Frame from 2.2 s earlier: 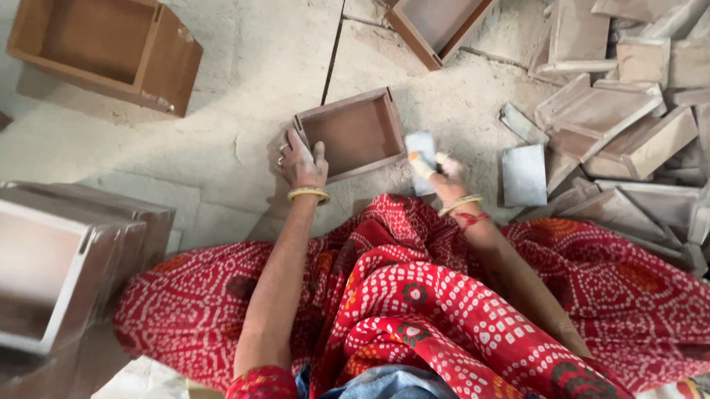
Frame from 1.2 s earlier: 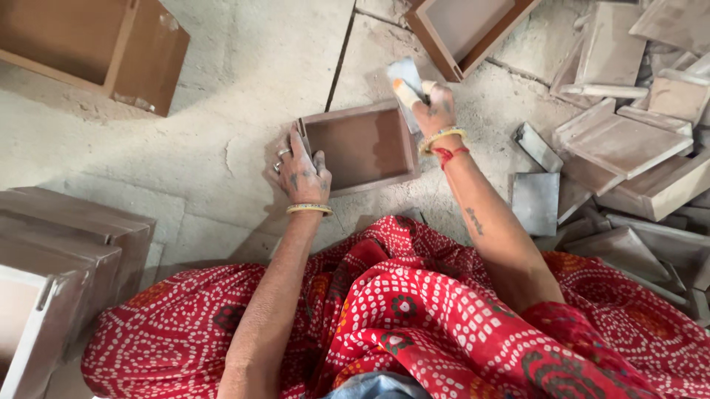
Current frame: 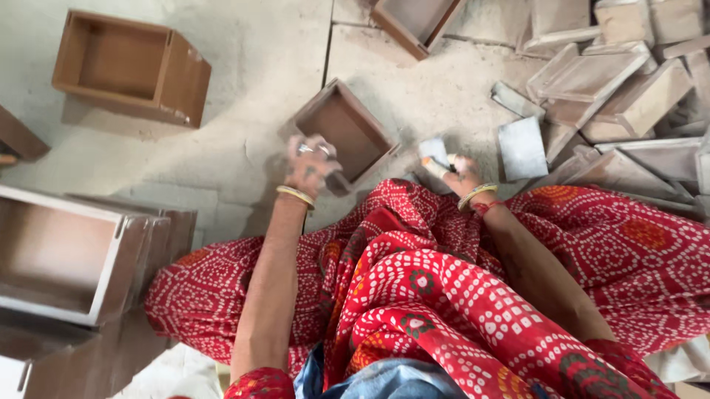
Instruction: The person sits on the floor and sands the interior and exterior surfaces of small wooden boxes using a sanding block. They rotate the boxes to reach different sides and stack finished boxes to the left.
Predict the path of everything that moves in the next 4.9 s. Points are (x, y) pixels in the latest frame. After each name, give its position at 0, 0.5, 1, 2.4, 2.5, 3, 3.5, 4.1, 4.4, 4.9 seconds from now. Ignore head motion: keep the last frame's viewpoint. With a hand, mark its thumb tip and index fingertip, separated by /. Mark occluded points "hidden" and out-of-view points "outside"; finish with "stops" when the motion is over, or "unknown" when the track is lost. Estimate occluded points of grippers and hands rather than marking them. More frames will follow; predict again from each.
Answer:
grey sanding block: (434, 157) (406, 161) (402, 121) (425, 191) (426, 187) (440, 160) (398, 95) (447, 161) (444, 151) (442, 149)
dusty wooden box: (342, 135) (369, 149) (372, 150) (372, 138) (370, 136) (355, 135) (366, 144) (364, 124) (349, 120) (329, 93)
left hand: (330, 169)/(341, 165) (347, 148)/(325, 127) (348, 147)/(325, 126) (353, 141)/(328, 125) (357, 157)/(330, 137) (326, 139)/(291, 115) (327, 148)/(306, 124) (337, 142)/(300, 113) (331, 115)/(279, 110) (308, 108)/(259, 83)
right hand: (430, 165)/(440, 162) (406, 167)/(421, 170) (404, 126)/(409, 131) (428, 201)/(436, 197) (433, 202)/(439, 192) (454, 170)/(450, 161) (398, 101)/(406, 102) (444, 167)/(449, 160) (444, 159)/(442, 147) (439, 155)/(443, 147)

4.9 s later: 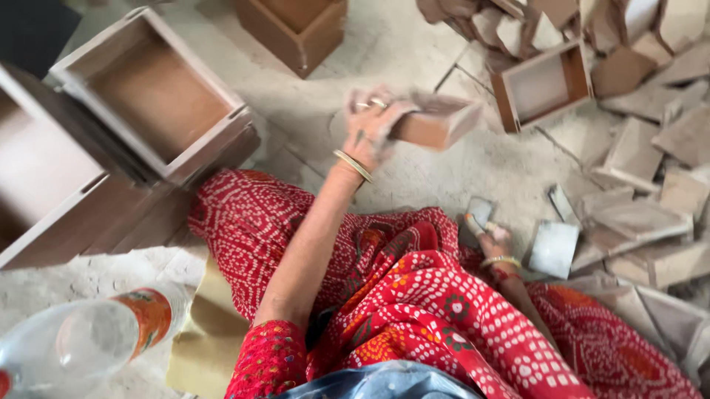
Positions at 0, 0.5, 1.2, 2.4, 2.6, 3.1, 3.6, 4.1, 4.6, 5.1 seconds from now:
grey sanding block: (477, 218) (475, 222) (482, 201) (474, 210) stops
dusty wooden box: (430, 120) (381, 121) (355, 70) (133, 79) (121, 80) (116, 89) (124, 78) (109, 99) outside (9, 163)
left hand: (406, 122)/(381, 80) (342, 109)/(331, 118) (411, 151)/(399, 104) (257, 103)/(259, 71) (233, 111)/(237, 80) (255, 108)/(252, 71) (190, 145)/(173, 81) (158, 119)/(136, 77) (38, 191)/(11, 167) (154, 152)/(120, 116)

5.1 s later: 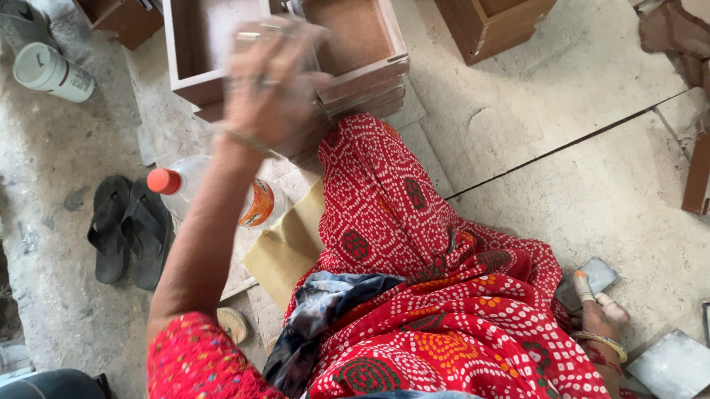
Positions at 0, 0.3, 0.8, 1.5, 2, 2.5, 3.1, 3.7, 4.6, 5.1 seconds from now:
grey sanding block: (587, 283) (584, 281) (578, 282) (556, 285) (548, 296) (557, 293) (616, 222) (570, 192) (572, 169) (558, 178)
brown wooden box: (505, 6) (505, 6) (505, 6) (505, 6) outside (538, 75) (562, 189) (556, 193) (553, 185) (543, 194)
left hand: (326, 78)/(319, 36) (345, 73)/(357, 49) (331, 74)/(339, 56) (489, 194)/(504, 173) (466, 37)/(466, 22) (456, 46)/(446, 55) (527, 139)/(522, 153) (544, 168)/(559, 161) (542, 182)/(557, 172) (528, 172)/(542, 166)
right hand: (579, 283)/(582, 298) (576, 281)/(582, 292) (571, 285)/(577, 303) (555, 288)/(552, 294) (549, 303)/(545, 307) (559, 301)/(557, 302) (617, 251)/(627, 228) (546, 212)/(587, 184) (560, 204)/(586, 180) (555, 215)/(573, 190)

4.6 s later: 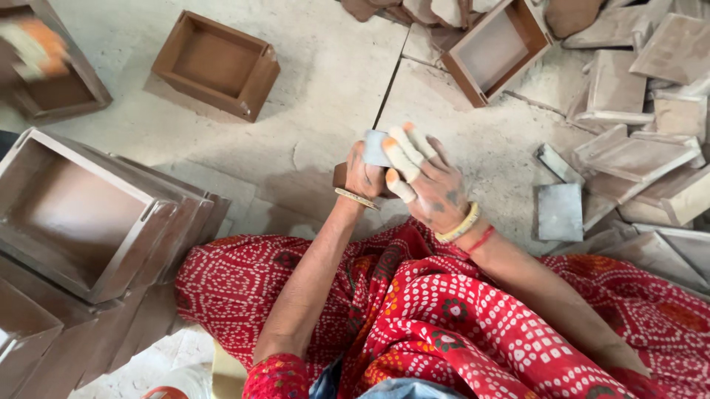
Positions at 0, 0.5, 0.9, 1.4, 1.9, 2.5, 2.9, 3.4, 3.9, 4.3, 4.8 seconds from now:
grey sanding block: (380, 149) (381, 155) (482, 155) (375, 155) (385, 144) (401, 141) (448, 127) (417, 138) (425, 138) (387, 153) (428, 141)
brown wooden box: (377, 177) (381, 180) (400, 161) (421, 163) (425, 170) (405, 183) (420, 177) (383, 169) (377, 158) (372, 161) (384, 151)
left hand: (378, 159)/(381, 143) (365, 156)/(370, 142) (355, 143)/(357, 129) (380, 149)/(384, 153) (364, 154)/(364, 149) (352, 153)/(364, 161) (365, 159)/(372, 164) (361, 141)/(364, 154) (339, 130)/(346, 145) (344, 128)/(351, 143) (347, 130)/(347, 143)
right hand: (397, 178)/(395, 150) (404, 182)/(398, 156) (494, 190)/(493, 178) (379, 194)/(392, 152) (390, 184)/(402, 149) (410, 180)/(414, 151) (465, 151)/(452, 157) (424, 173)/(431, 143) (423, 172)/(430, 144) (388, 192)/(396, 148) (427, 171)/(433, 139)

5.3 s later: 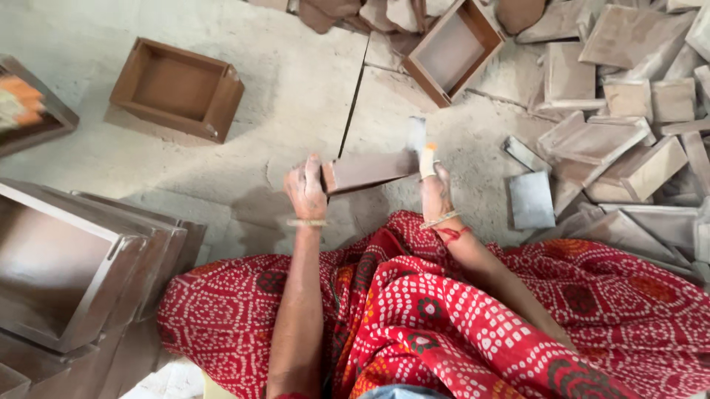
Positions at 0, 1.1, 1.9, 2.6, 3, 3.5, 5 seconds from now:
grey sanding block: (417, 136) (390, 135) (334, 148) (357, 132) (423, 115) (376, 144) (397, 135)
brown wooden box: (369, 173) (365, 163) (374, 168) (375, 167) (378, 157) (373, 168) (356, 172)
left hand: (313, 160)/(321, 175) (321, 144)/(333, 165) (336, 144)/(337, 154) (344, 141)/(348, 159) (328, 149)/(337, 140) (317, 155)/(331, 170) (302, 142)/(314, 148)
right hand: (426, 160)/(416, 158) (388, 166)/(393, 137) (352, 184)/(350, 154) (369, 179)/(373, 140) (427, 147)/(429, 123) (390, 176)/(386, 155) (388, 171)/(388, 152)

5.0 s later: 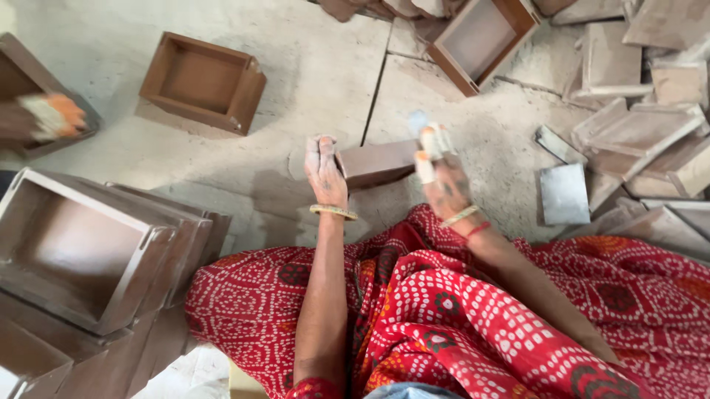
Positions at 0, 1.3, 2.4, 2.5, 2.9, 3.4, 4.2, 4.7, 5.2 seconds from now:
grey sanding block: (420, 125) (408, 125) (448, 180) (446, 184) (433, 158) (423, 119) (458, 196) (419, 107) (424, 121)
brown wooden box: (378, 164) (378, 168) (394, 156) (394, 159) (398, 169) (402, 169) (401, 161) (402, 170) (405, 169)
left hand: (324, 134)/(336, 139) (333, 139)/(351, 158) (375, 159)/(348, 148) (376, 161)/(349, 149) (379, 170)/(354, 158) (382, 170)/(357, 156) (382, 161)/(359, 151) (383, 172)/(360, 159) (385, 170)/(361, 159)
right hand: (411, 163)/(411, 144) (410, 155)/(416, 127) (446, 181)/(451, 169) (447, 190)/(450, 182) (437, 164)/(436, 164) (440, 123)/(439, 117) (459, 206)/(468, 210) (417, 107)/(428, 105) (422, 124)/(433, 127)

